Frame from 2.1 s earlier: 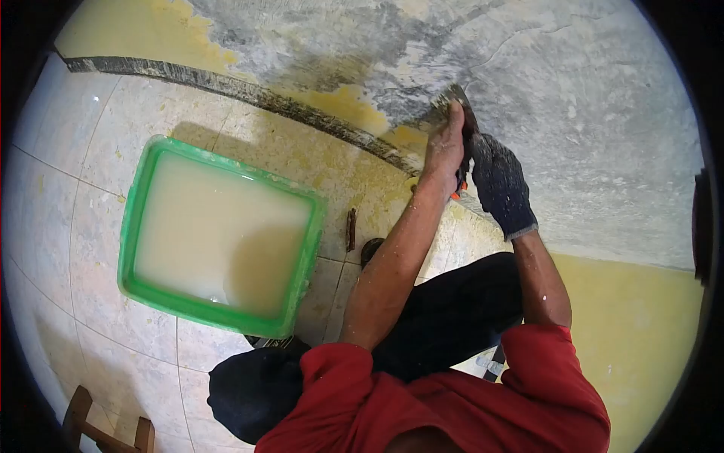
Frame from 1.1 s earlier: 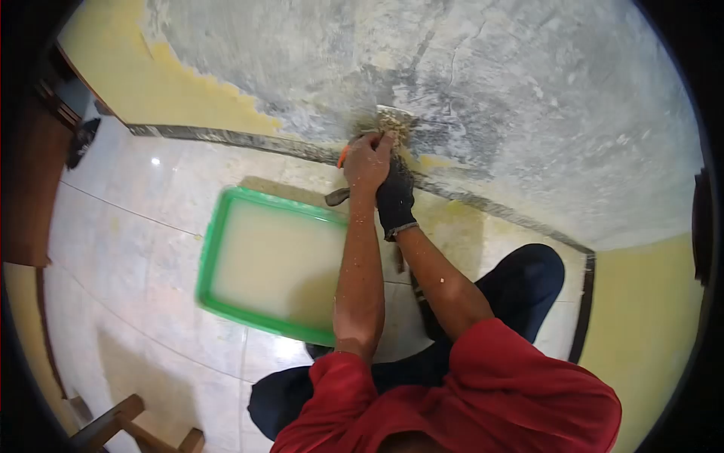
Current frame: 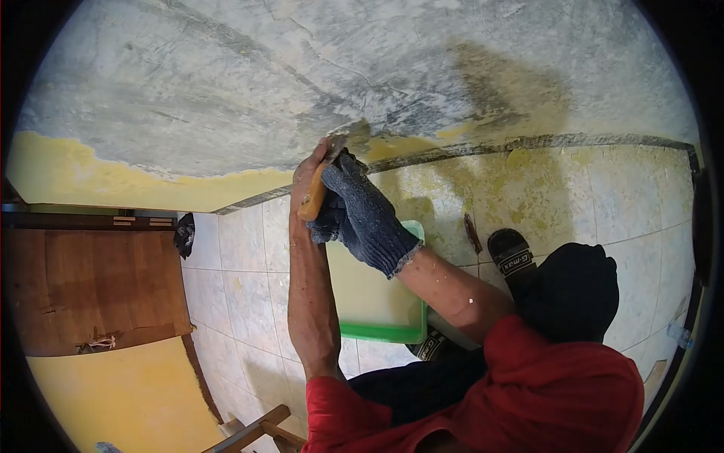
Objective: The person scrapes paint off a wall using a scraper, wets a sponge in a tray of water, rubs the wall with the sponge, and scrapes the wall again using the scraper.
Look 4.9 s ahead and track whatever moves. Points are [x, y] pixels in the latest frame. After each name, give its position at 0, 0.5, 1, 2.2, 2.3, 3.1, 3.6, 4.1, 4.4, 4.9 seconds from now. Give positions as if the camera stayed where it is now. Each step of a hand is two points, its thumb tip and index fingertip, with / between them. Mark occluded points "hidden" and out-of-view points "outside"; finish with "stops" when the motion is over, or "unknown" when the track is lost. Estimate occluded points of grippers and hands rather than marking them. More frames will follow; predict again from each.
metal scraper with orange handle: [327, 168] [359, 167] [370, 169] [259, 250] [233, 239] [130, 241] [144, 257] [176, 185] [307, 98] [428, 93]
gray cloth sponge with orange trim: [325, 223] [338, 224] [366, 214] [242, 291] [236, 287] [220, 273] [240, 286] [288, 223] [397, 150] [494, 155]
left hand: [324, 151]/[341, 147] [346, 141]/[361, 153] [363, 177]/[369, 158] [189, 251]/[220, 259] [183, 253]/[212, 257] [151, 262]/[185, 239] [161, 269]/[174, 238] [198, 188]/[229, 173] [306, 110]/[356, 93] [418, 83]/[459, 81]
right hand: [336, 169]/[322, 174] [354, 182]/[349, 182] [375, 179]/[369, 192] [277, 279]/[269, 241] [257, 269]/[244, 233] [139, 242]/[144, 238] [172, 283]/[157, 247] [221, 199]/[192, 184] [377, 116]/[319, 101] [448, 123]/[443, 94]

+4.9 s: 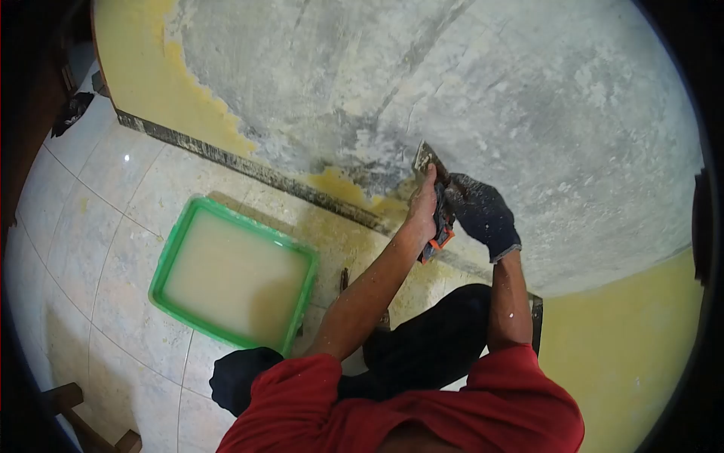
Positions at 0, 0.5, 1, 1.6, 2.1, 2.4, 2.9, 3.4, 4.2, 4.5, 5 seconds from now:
metal scraper with orange handle: [439, 173] [440, 175] [393, 159] [387, 161] [384, 158] [375, 157] [385, 161] [365, 161] [386, 156] [382, 157] [374, 161]
gray cloth sponge with orange trim: [440, 226] [447, 231] [416, 232] [412, 226] [410, 221] [401, 221] [410, 222] [390, 220] [409, 230] [409, 227] [402, 233]
left hand: [431, 163]/[449, 179] [429, 165]/[455, 178] [390, 157]/[415, 155] [380, 154]/[414, 162] [376, 155]/[402, 166] [368, 153]/[398, 162] [372, 156]/[397, 169] [355, 154]/[385, 159] [387, 159]/[416, 169] [378, 157]/[411, 162] [376, 161]/[412, 165]
right hand: [453, 194]/[453, 180] [453, 199]/[453, 182] [402, 187]/[402, 170] [403, 191]/[409, 184] [395, 193]/[396, 178] [387, 188]/[384, 167] [394, 198]/[395, 183] [380, 189]/[383, 180] [399, 193]/[403, 181] [399, 199]/[399, 183] [389, 192]/[388, 173]

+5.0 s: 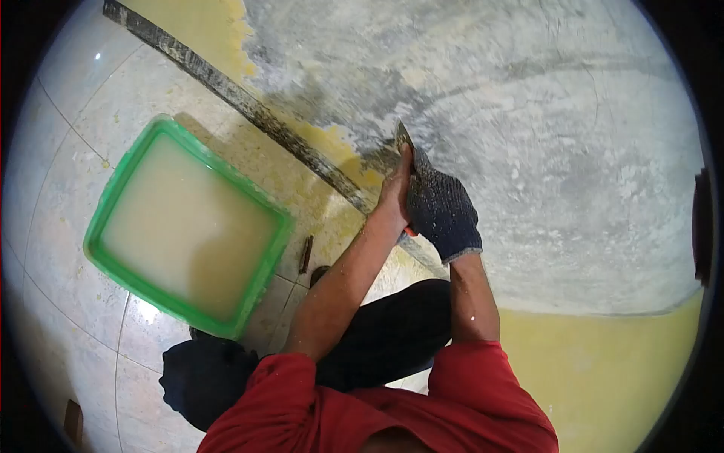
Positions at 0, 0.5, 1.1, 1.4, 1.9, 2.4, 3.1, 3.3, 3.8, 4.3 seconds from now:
gray cloth sponge with orange trim: [407, 230] [415, 226] [414, 227] [405, 228] [394, 233] [393, 237] [398, 238] [400, 239] [405, 230] [394, 229]
left hand: [409, 145]/[437, 160] [408, 144]/[425, 169] [404, 143]/[429, 159] [393, 146]/[419, 153] [383, 146]/[412, 147] [388, 146]/[415, 148] [395, 150]/[420, 149] [398, 151]/[423, 149] [408, 145]/[429, 156] [400, 145]/[427, 152]
right hand: [419, 188]/[423, 165] [422, 195]/[426, 186] [421, 182]/[422, 178] [407, 189]/[412, 176] [411, 191]/[408, 181] [413, 197]/[409, 182] [413, 200]/[412, 185] [416, 202]/[415, 185] [424, 193]/[423, 171] [413, 197]/[414, 185]

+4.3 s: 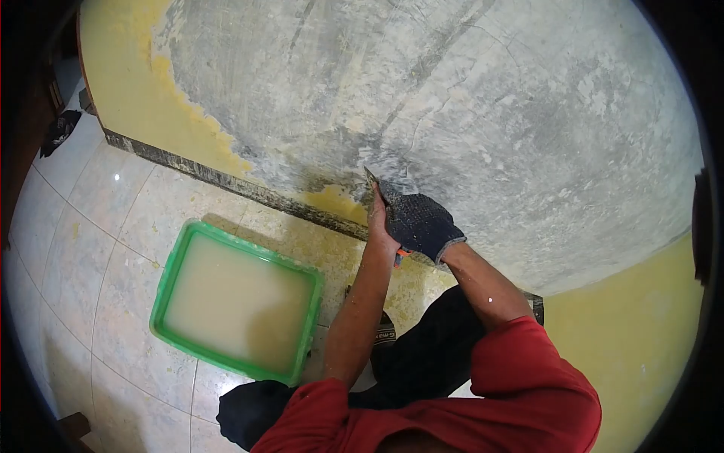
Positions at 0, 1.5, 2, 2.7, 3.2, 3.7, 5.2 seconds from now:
metal scraper with orange handle: [377, 186] [385, 187] [405, 189] [404, 189] [404, 189] [393, 188] [392, 188]
gray cloth sponge with orange trim: [399, 254] [409, 256] [423, 258] [424, 257] [423, 252] [415, 252] [409, 250]
left hand: [376, 182]/[402, 177] [381, 184]/[407, 180] [399, 185]/[429, 190] [392, 184]/[420, 189] [396, 183]/[425, 189] [389, 180]/[426, 185] [381, 180]/[412, 186]
right hand: [396, 221]/[396, 210] [400, 220]/[396, 196] [420, 218]/[421, 210] [417, 222]/[419, 215] [420, 227]/[422, 218] [410, 216]/[409, 204] [406, 217]/[406, 209]

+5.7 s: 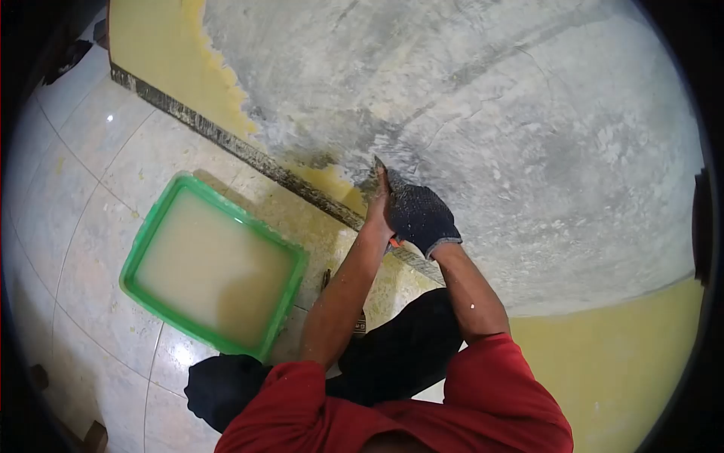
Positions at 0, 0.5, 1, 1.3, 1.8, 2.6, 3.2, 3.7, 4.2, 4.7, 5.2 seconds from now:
left hand: [383, 166]/[409, 179] [380, 168]/[410, 179] [383, 168]/[408, 176] [379, 169]/[406, 180] [381, 166]/[404, 173] [381, 162]/[405, 177] [371, 162]/[408, 168] [366, 166]/[398, 171] [363, 164]/[388, 174] [367, 170]/[389, 176] [373, 180]/[400, 183]
right hand: [398, 216]/[403, 205] [393, 206]/[394, 189] [398, 215]/[403, 203] [394, 222]/[396, 207] [395, 220]/[399, 206] [398, 218]/[400, 204] [396, 220]/[400, 207] [384, 215]/[386, 202] [381, 213]/[384, 204] [387, 207]/[386, 190] [400, 214]/[402, 203]

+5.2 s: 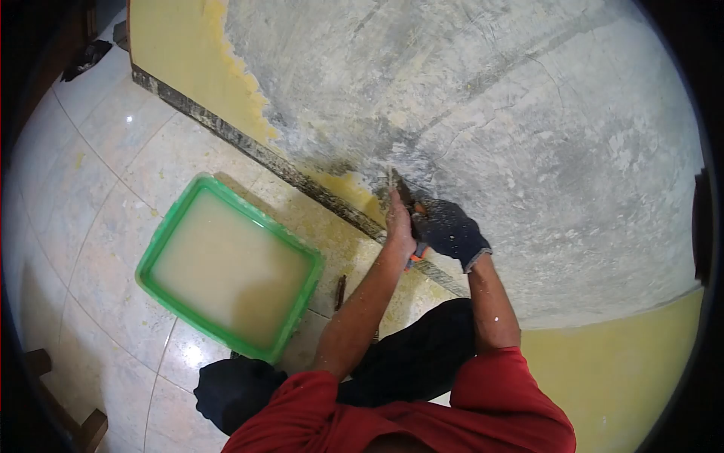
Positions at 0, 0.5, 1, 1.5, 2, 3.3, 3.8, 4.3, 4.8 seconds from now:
metal scraper with orange handle: [406, 195] [422, 173] [430, 185] [438, 175] [501, 155] [504, 157] [473, 146] [486, 146] [509, 158]
gray cloth sponge with orange trim: [416, 250] [432, 262] [432, 261] [434, 244] [455, 225] [318, 240] [250, 292] [253, 276] [248, 250]
left hand: [390, 187]/[417, 191] [435, 229]/[433, 240] [412, 201]/[447, 204] [391, 189]/[438, 193] [431, 189]/[449, 210] [338, 251]/[329, 235] [255, 294]/[253, 267] [275, 273]/[260, 267] [257, 245]/[256, 230]
right hand: [416, 221]/[418, 210] [433, 206]/[439, 179] [433, 219]/[442, 195] [436, 215]/[450, 202] [485, 191]/[493, 181] [479, 187]/[487, 176] [452, 184]/[466, 169] [463, 186]/[473, 172] [479, 185]/[487, 170]

